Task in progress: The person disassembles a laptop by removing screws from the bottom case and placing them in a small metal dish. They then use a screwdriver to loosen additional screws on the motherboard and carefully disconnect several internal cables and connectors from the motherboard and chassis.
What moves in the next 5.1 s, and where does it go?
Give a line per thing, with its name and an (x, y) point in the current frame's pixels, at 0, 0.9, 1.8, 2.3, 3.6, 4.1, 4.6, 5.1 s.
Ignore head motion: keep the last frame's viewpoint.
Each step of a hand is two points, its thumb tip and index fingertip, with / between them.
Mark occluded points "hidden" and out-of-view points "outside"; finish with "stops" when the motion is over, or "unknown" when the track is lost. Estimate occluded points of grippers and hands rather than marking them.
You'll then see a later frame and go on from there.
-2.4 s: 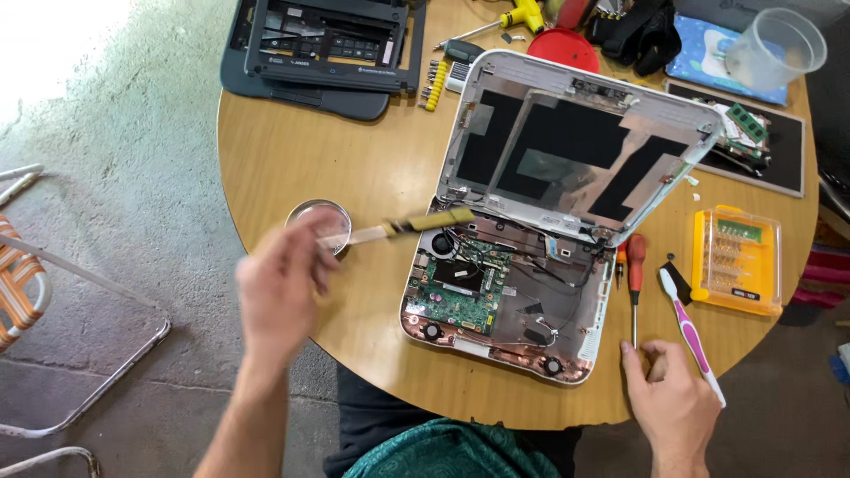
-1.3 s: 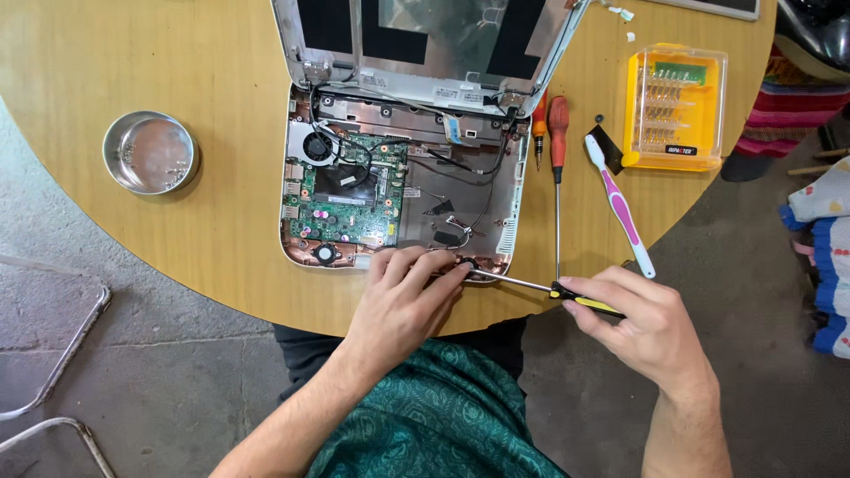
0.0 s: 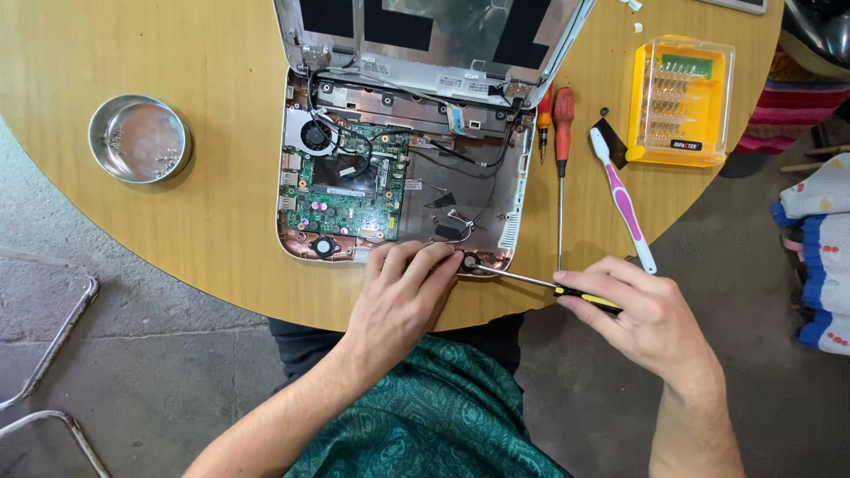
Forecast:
yellow and black screwdriver: (555, 288) (553, 283) (556, 287) (556, 285) (434, 231) (33, 60) (94, 89) (92, 92)
left hand: (451, 273)/(457, 252) (446, 275)/(456, 254) (447, 274)/(457, 253) (449, 272)/(455, 254) (266, 272)/(210, 232) (204, 182)/outside (190, 173)/(19, 125) (173, 165)/(31, 122)
right hand: (565, 307)/(558, 279) (563, 299)/(554, 274) (567, 301)/(556, 278) (566, 300)/(559, 273) (451, 254)/(473, 204) (50, 57)/outside (112, 85)/(87, 33) (110, 89)/(88, 38)

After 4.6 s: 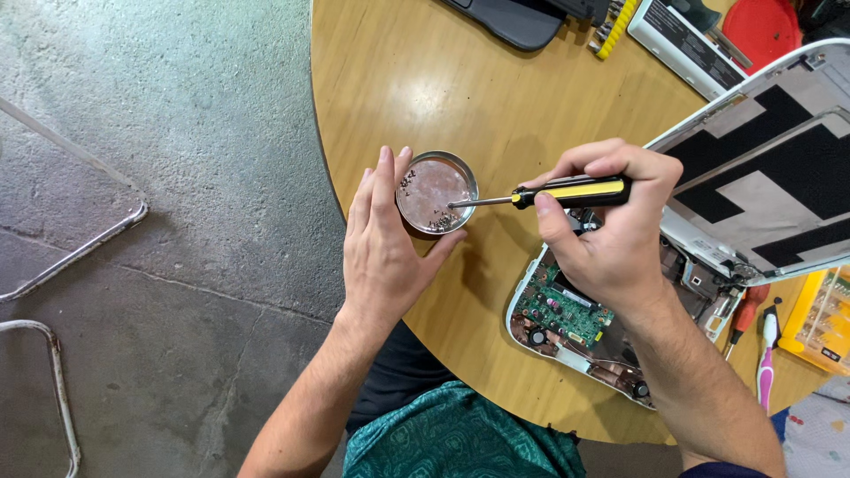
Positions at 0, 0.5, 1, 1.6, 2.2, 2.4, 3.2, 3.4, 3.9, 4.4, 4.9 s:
yellow and black screwdriver: (542, 197) (548, 204) (547, 205) (555, 208) outside (810, 446) (727, 416) (723, 429) (733, 444) (759, 456) (806, 468)
left hand: (464, 232)/(386, 158) (462, 224)/(397, 159) (461, 224)/(399, 160) (462, 223)/(399, 160) (557, 335)/(546, 313) (668, 432)/(674, 402) (687, 408)/(681, 403) (686, 407)/(677, 404) (678, 403)/(679, 396) (677, 403)/(683, 393) (685, 404)/(683, 399)
right hand: (547, 194)/(603, 176) (553, 201)/(613, 187) (549, 203)/(608, 190) (556, 206)/(615, 189) outside (836, 456)/outside (746, 416)/(765, 412) (726, 435)/(770, 425) (739, 448)/(727, 434) (758, 468)/(781, 457) outside

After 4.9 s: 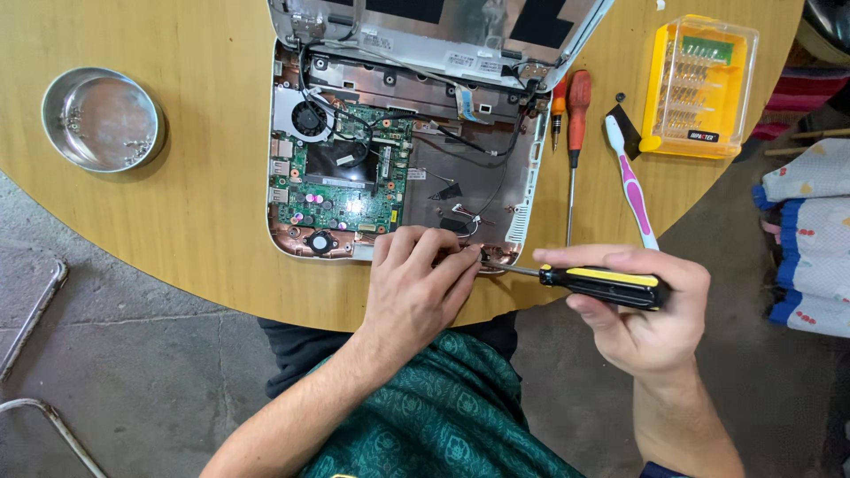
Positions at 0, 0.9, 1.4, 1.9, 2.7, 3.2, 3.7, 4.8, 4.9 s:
yellow and black screwdriver: (568, 278) (577, 265) (568, 271) (559, 289) (554, 277) (540, 288) (554, 279) (201, 105) (140, 70)
left hand: (479, 258)/(474, 253) (484, 267)/(471, 251) (483, 268)/(467, 250) (484, 270)/(468, 254) (483, 267)/(467, 254) (479, 265)/(464, 256) (482, 264)/(464, 255) (149, 183)/(6, 152) (138, 167)/outside
right hand: (579, 302)/(619, 265) (509, 257)/(508, 252) (502, 256)/(498, 251) (498, 267)/(494, 263) (493, 260)/(489, 258) (477, 267)/(479, 263) (488, 257)/(489, 255) (98, 120)/(119, 139) (56, 97)/(90, 121)

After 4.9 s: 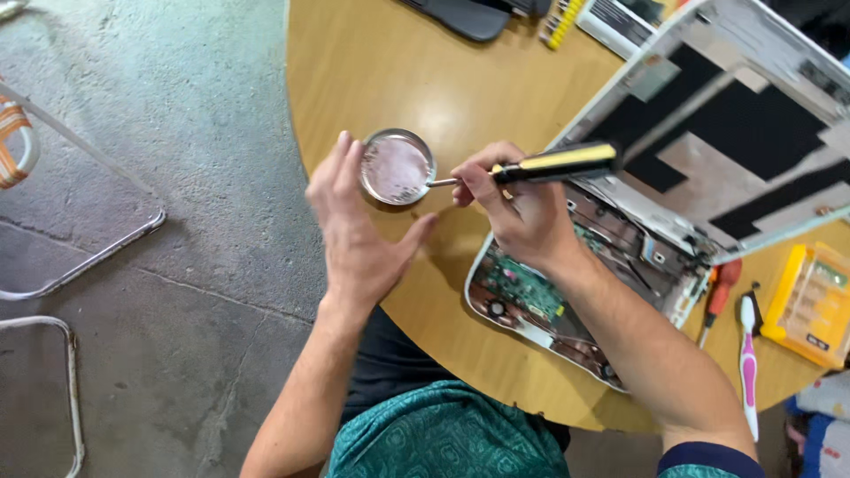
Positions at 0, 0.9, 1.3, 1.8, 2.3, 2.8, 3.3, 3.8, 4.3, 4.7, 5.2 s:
yellow and black screwdriver: (525, 171) (465, 136) (469, 135) (481, 128) (626, 217) (687, 293) (703, 336) (725, 328) (697, 326) (723, 354) (676, 356)
left hand: (435, 210)/(355, 143) (412, 196)/(357, 136) (411, 197)/(360, 136) (416, 199)/(363, 138) (481, 245)/(458, 208) (451, 275)/(454, 261) (504, 259)/(491, 257) (508, 254)/(492, 255) (411, 187)/(389, 190) (430, 194)/(427, 199) (667, 348)/(658, 348)
right hand: (462, 166)/(458, 182) (431, 141)/(430, 160) (430, 140)/(429, 160) (438, 132)/(433, 153) (580, 206)/(559, 217) (644, 276)/(627, 282) (662, 318)/(647, 320) (684, 315)/(672, 315) (662, 315)/(650, 313) (689, 343)/(669, 347) (648, 424)/(630, 415)

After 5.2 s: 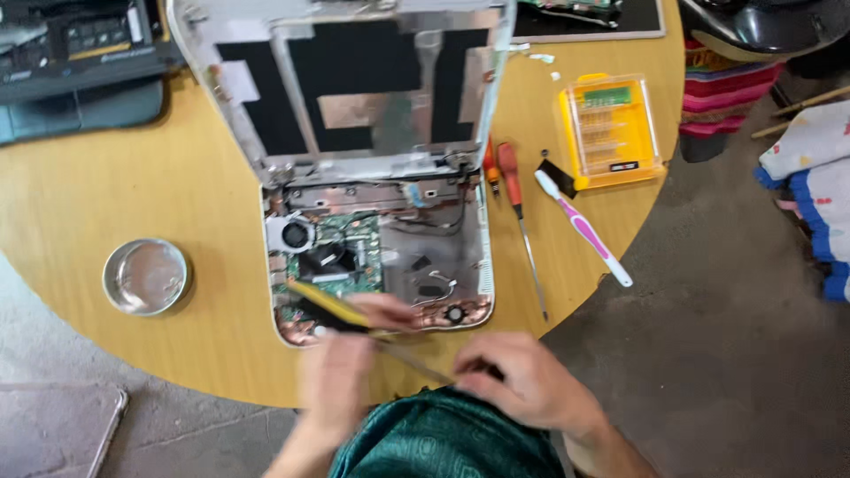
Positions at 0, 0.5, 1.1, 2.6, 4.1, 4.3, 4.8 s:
yellow and black screwdriver: (365, 335) (184, 152) (200, 135) (189, 142) stops
long red-handled screwdriver: (522, 223) (522, 223) (522, 223) (522, 223) (522, 223) (522, 223) (520, 309)
left hand: (362, 330)/(405, 314) (192, 162)/(178, 150) (217, 143)/(198, 124) (383, 298)/(390, 291) (352, 310)/(356, 302) (295, 316)/(294, 309) (311, 348)/(293, 336)
right hand: (458, 377)/(458, 371) (530, 248)/(546, 250) (540, 244)/(545, 246) (523, 241)/(532, 246) (504, 273)/(504, 263) (511, 237)/(538, 233) (483, 334)/(479, 323)

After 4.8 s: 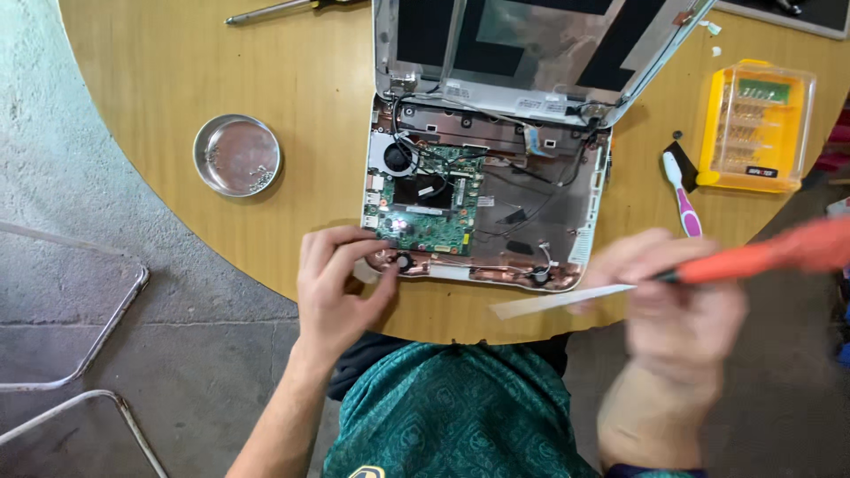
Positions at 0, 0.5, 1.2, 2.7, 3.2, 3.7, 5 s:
long red-handled screwdriver: (697, 271) (506, 264) (490, 283) (491, 291) (476, 298) (475, 298) (428, 262)
left hand: (396, 262)/(383, 245) (405, 271)/(390, 258) (406, 274)/(391, 259) (406, 275)/(391, 260) (406, 288)/(390, 256) (465, 338)/(481, 292) (441, 311)/(434, 288)
right hand: (638, 288)/(629, 276) (447, 266)/(453, 261) (440, 284)/(445, 275) (437, 287)/(439, 280) (423, 297)/(423, 290) (460, 299)/(432, 289) (425, 297)/(417, 282)

